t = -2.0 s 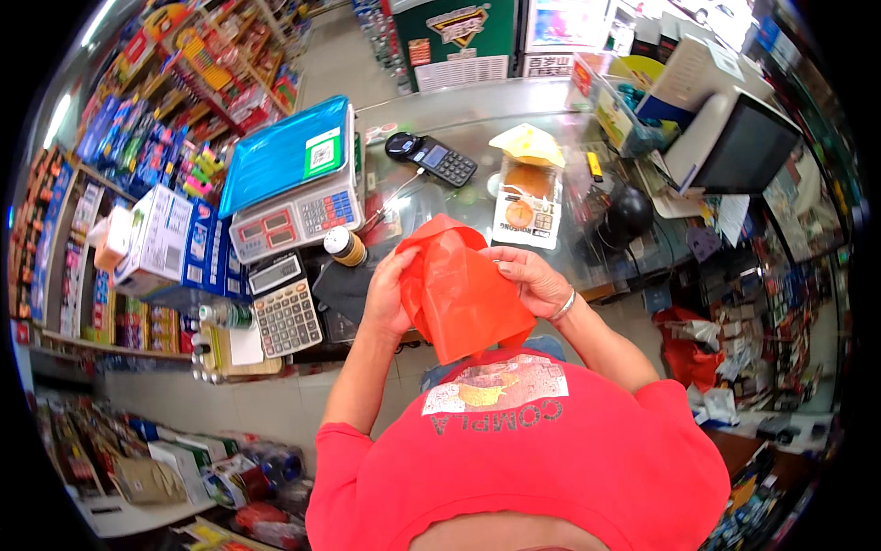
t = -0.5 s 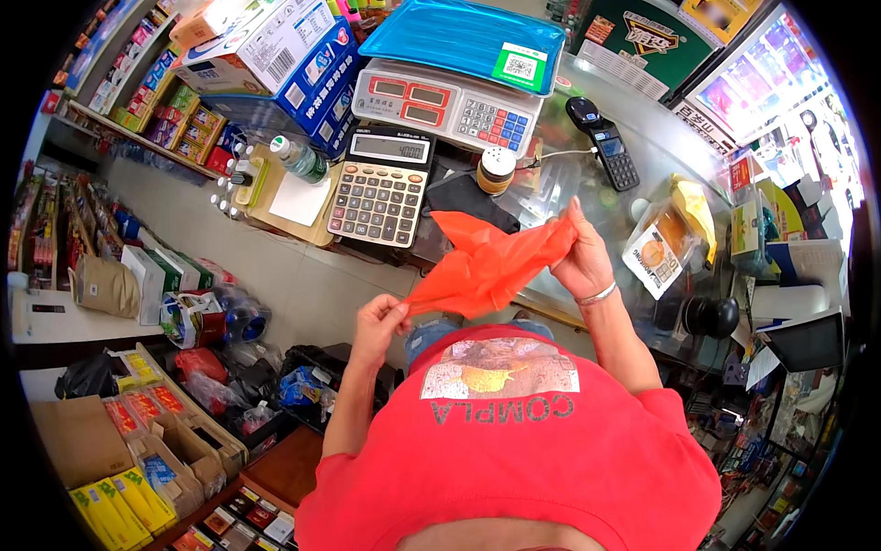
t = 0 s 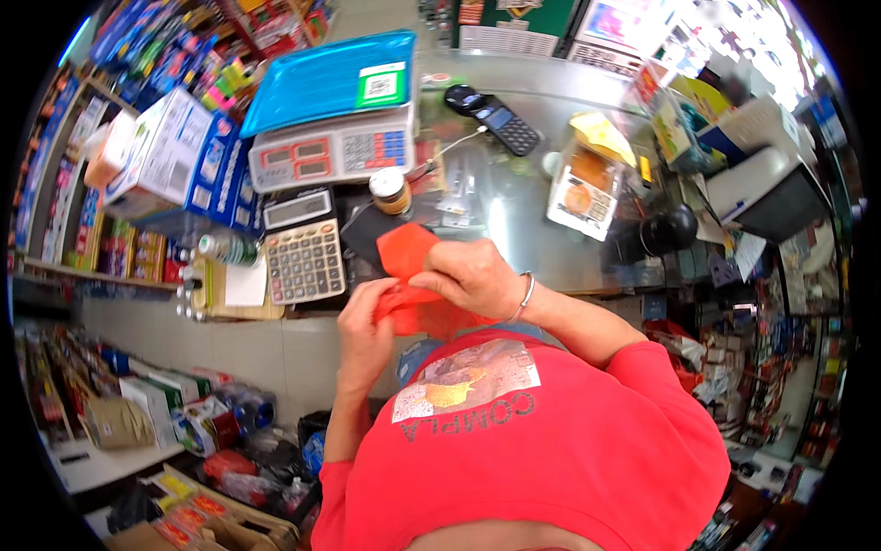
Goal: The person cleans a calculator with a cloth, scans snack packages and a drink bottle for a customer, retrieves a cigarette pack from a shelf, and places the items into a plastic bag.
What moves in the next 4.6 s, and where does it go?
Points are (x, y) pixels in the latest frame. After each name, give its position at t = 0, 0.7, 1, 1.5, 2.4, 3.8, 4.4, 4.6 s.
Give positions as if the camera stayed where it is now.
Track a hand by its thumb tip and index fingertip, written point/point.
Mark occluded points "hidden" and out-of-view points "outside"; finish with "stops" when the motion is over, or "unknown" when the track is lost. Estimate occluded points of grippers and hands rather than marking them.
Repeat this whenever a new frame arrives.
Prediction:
red plastic bag: (420, 282) (516, 245) (507, 225) (498, 179) (518, 213) (525, 193) (493, 199) (501, 204)
yellow snack package: (603, 138) (591, 124) (639, 99) (518, 229) (533, 252) hidden hidden (543, 314)
white Rousong pastry package: (585, 190) (585, 190) (585, 190) (585, 190) (585, 190) (543, 244) hidden hidden
left hand: (383, 313)/(392, 283) (443, 232)/(455, 229) (438, 200)/(453, 196) (452, 189)/(463, 191) (460, 227)/(470, 210) (531, 208)/(539, 200) (599, 254)/(591, 262) (608, 253)/(592, 266)
right hand: (417, 282)/(438, 274) (583, 140)/(592, 113) (659, 112)/(657, 105) (559, 246)/(547, 214) (561, 242)/(581, 200) (564, 258)/(549, 208) (513, 227)/(510, 210) (498, 214)/(497, 206)

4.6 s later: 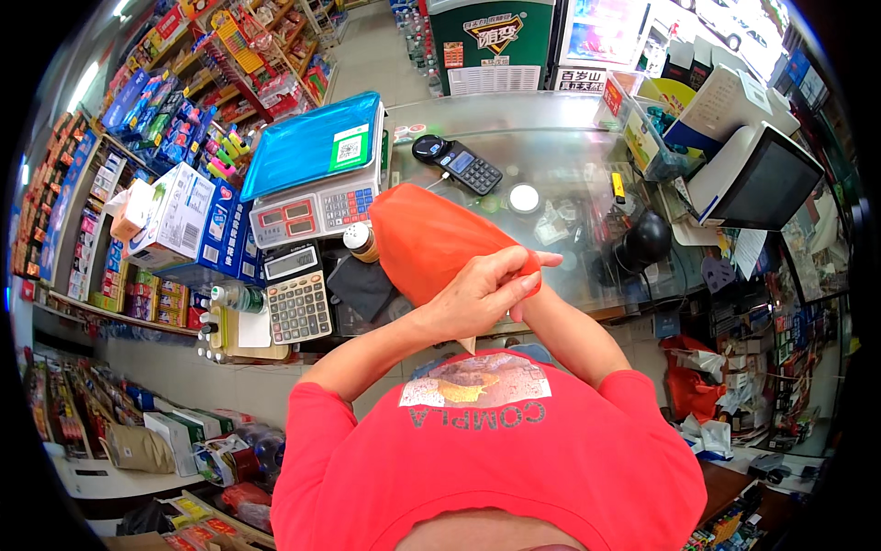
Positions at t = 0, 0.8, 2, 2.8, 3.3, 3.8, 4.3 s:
red plastic bag: (440, 245) (478, 243) (503, 226) (508, 252) (511, 252) (507, 262) (492, 275)
yellow snack package: (468, 340) (528, 282) (530, 246) (547, 253) (547, 239) (533, 273) (516, 305)
white Rousong pastry package: hidden (487, 276) (480, 241) (495, 255) (484, 244) (484, 248) (470, 256)
left hand: (536, 277)/(520, 291) (466, 306)/(468, 294) (469, 262)/(462, 228) (422, 230)/(447, 196) (442, 262)/(447, 216) (439, 257)/(448, 211) (430, 255)/(436, 206)
right hand: (451, 254)/(452, 246) (537, 267)/(545, 250) (585, 233)/(583, 228) (575, 255)/(558, 217) (548, 229)/(549, 225) (524, 262)/(528, 233) (502, 312)/(502, 254)

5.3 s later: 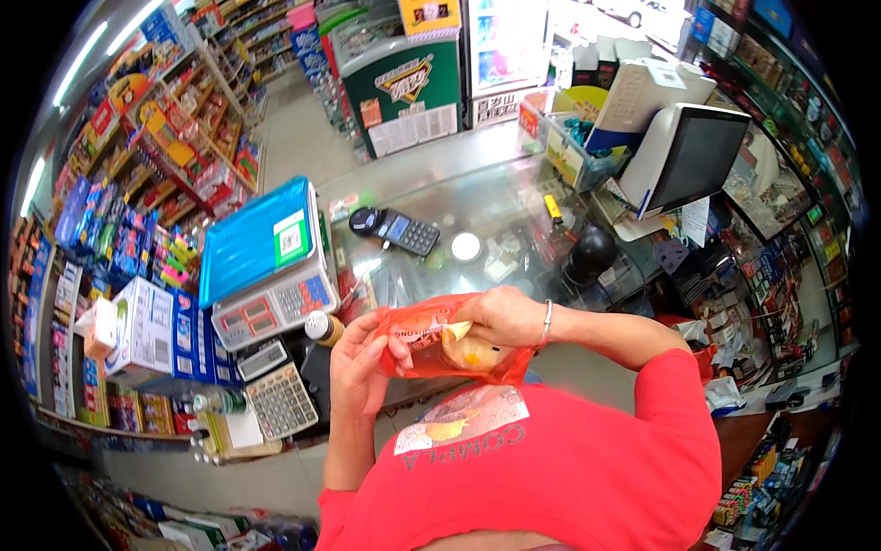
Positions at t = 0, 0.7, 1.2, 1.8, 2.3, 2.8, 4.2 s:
red plastic bag: (447, 340) (437, 324) (426, 317) (426, 324) (435, 321) (426, 314) (424, 323)
yellow snack package: (472, 347) (455, 387) (444, 390) (451, 381) (463, 369) (464, 327) (440, 342)
white Rousong pastry package: (417, 335) (408, 353) (397, 347) (420, 350) (429, 348) (410, 330) (400, 317)
left hand: (378, 342)/(385, 311) (381, 364)/(384, 327) (343, 368)/(354, 348) (373, 383)/(390, 344) (379, 394)/(384, 351) (342, 399)/(342, 334) (377, 325)/(357, 300)
right hand: (466, 333)/(460, 329) (431, 371)/(430, 347) (417, 370)/(408, 333) (471, 379)/(454, 348) (516, 325)/(512, 299) (503, 260)/(499, 217) (460, 350)/(448, 333)

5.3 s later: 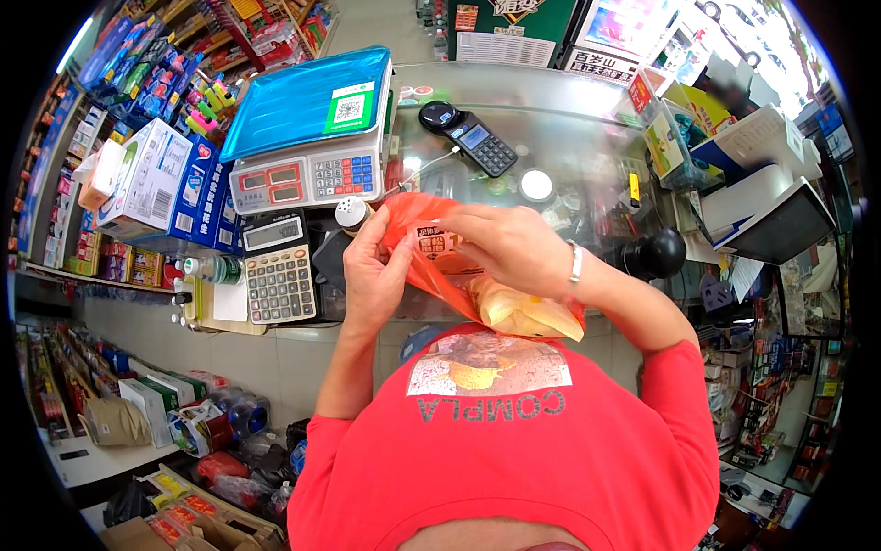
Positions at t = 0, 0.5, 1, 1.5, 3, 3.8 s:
red plastic bag: (461, 264) (456, 250) (457, 234) (467, 238) (488, 240) (486, 253)
yellow snack package: (526, 310) (494, 299) (486, 313) (489, 267) hidden (541, 279)
white Rousong pastry package: (440, 245) (451, 242) (444, 237) (437, 233) (449, 257) (464, 248)
left hand: (411, 235)/(401, 198) (398, 248)/(392, 206) (429, 260)/(420, 212) (430, 250)/(403, 201) (435, 283)/(415, 220) (418, 264)/(399, 216)
right hand: (461, 249)/(456, 229) (498, 245)/(487, 239) (444, 277)/(442, 260) (516, 297)/(497, 269) (509, 294)/(509, 288) (546, 267)/(542, 220)

